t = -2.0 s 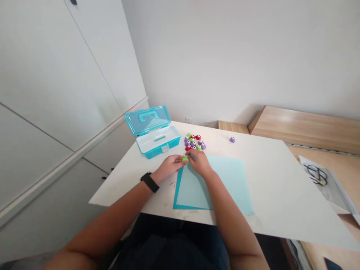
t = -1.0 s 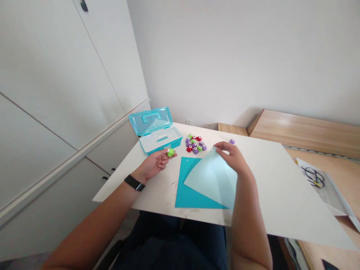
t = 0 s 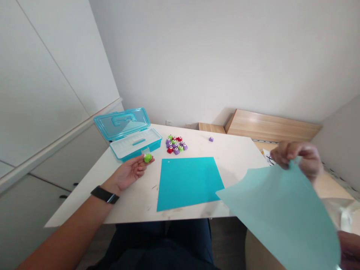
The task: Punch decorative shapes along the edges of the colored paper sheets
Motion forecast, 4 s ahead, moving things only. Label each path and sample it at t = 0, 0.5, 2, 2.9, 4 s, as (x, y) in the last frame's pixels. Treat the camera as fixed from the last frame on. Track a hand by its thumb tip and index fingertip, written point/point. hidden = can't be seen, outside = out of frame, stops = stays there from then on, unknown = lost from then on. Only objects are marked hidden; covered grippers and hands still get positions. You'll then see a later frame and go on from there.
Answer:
light blue paper sheet: (284, 214) (198, 193) (197, 195) (196, 194) (193, 191)
green craft punch: (148, 158) (172, 143) (209, 144) stops
red craft punch: (170, 150) (170, 150) hidden (160, 159) (157, 164)
left hand: (144, 158)/(149, 157) (173, 141)/(175, 143) (175, 151)/(176, 152) (167, 164)/(166, 158) (163, 168)/(163, 161)
right hand: (297, 154)/(289, 156) (176, 169)/(172, 169) (175, 169)/(174, 169) (177, 166)/(175, 167) (172, 164)/(173, 165)

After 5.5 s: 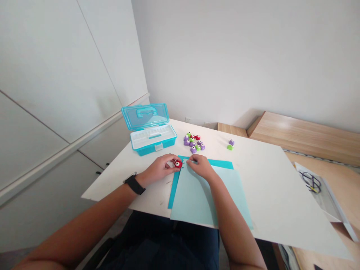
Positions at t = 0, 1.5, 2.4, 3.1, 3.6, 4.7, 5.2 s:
red craft punch: (177, 164) (179, 164) (183, 164) (181, 167) stops
left hand: (180, 169)/(181, 162) (181, 168)/(183, 161) (183, 167)/(184, 162) (186, 171)/(186, 169) (185, 176)/(185, 174) (185, 173)/(185, 171) (187, 173)/(185, 172)

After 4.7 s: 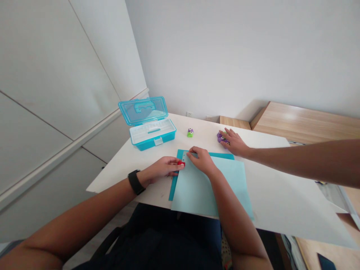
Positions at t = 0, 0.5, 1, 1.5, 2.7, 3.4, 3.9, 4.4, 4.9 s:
light blue paper sheet: (208, 186) (208, 186) (208, 186) (208, 186) (205, 185) (207, 183) (208, 181) stops

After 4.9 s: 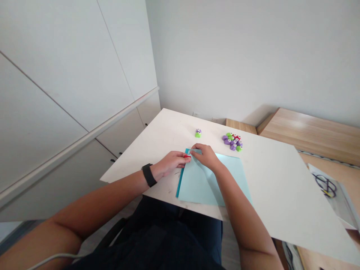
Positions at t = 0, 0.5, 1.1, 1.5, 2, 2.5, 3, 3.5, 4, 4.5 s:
light blue paper sheet: (214, 178) (212, 180) (199, 197) (206, 191) (211, 180) (211, 182) (213, 180) stops
red craft punch: (187, 156) (188, 156) (182, 149) (178, 141) (177, 144) stops
left hand: (193, 160)/(191, 160) (191, 159)/(192, 159) (184, 148)/(185, 148) (180, 140)/(181, 141) (185, 146)/(186, 141) (194, 158)/(193, 158) (195, 159)/(194, 158) (193, 159)/(191, 160) stops
right hand: (192, 152)/(191, 152) (193, 152)/(193, 152) (194, 153)/(195, 154) (208, 150)/(205, 150) (204, 149)/(199, 150) (202, 150)/(197, 151) (199, 151)/(201, 145) (196, 157)/(195, 157) (193, 161)/(193, 160) (192, 161)/(192, 159)

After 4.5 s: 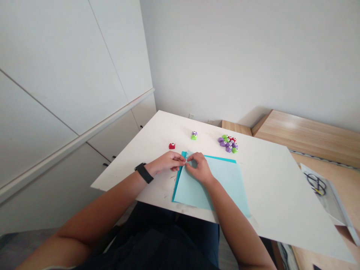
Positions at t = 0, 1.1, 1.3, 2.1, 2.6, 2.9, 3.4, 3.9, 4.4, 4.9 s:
light blue paper sheet: (210, 184) (210, 185) (210, 185) (210, 185) (212, 185) (213, 185) (213, 185) (207, 191) (207, 192) (212, 187)
left hand: (187, 164)/(186, 164) (186, 164)/(186, 162) (186, 164)/(186, 163) (187, 164)/(184, 164) (187, 164)/(185, 163) (187, 165)/(185, 164) (188, 166)/(185, 165) (187, 179)/(184, 174) (185, 181)/(184, 174) (180, 153)/(180, 149)
right hand: (188, 164)/(188, 162) (188, 162)/(188, 162) (187, 162)/(188, 162) (187, 163)/(187, 162) (188, 163)/(187, 163) (187, 162)/(187, 164) (188, 160)/(188, 162) (197, 154)/(195, 154) (191, 152)/(189, 151) (200, 158)/(198, 157)

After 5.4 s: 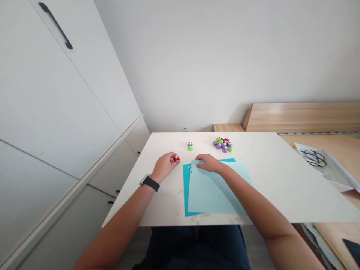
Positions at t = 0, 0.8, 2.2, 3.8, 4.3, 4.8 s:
red craft punch: (175, 158) (184, 150) stops
left hand: (179, 161)/(178, 157) (187, 151)/(182, 149) (184, 147)/(185, 148) unknown
right hand: (198, 165)/(196, 163) (198, 162)/(196, 163) (224, 151)/(224, 147) stops

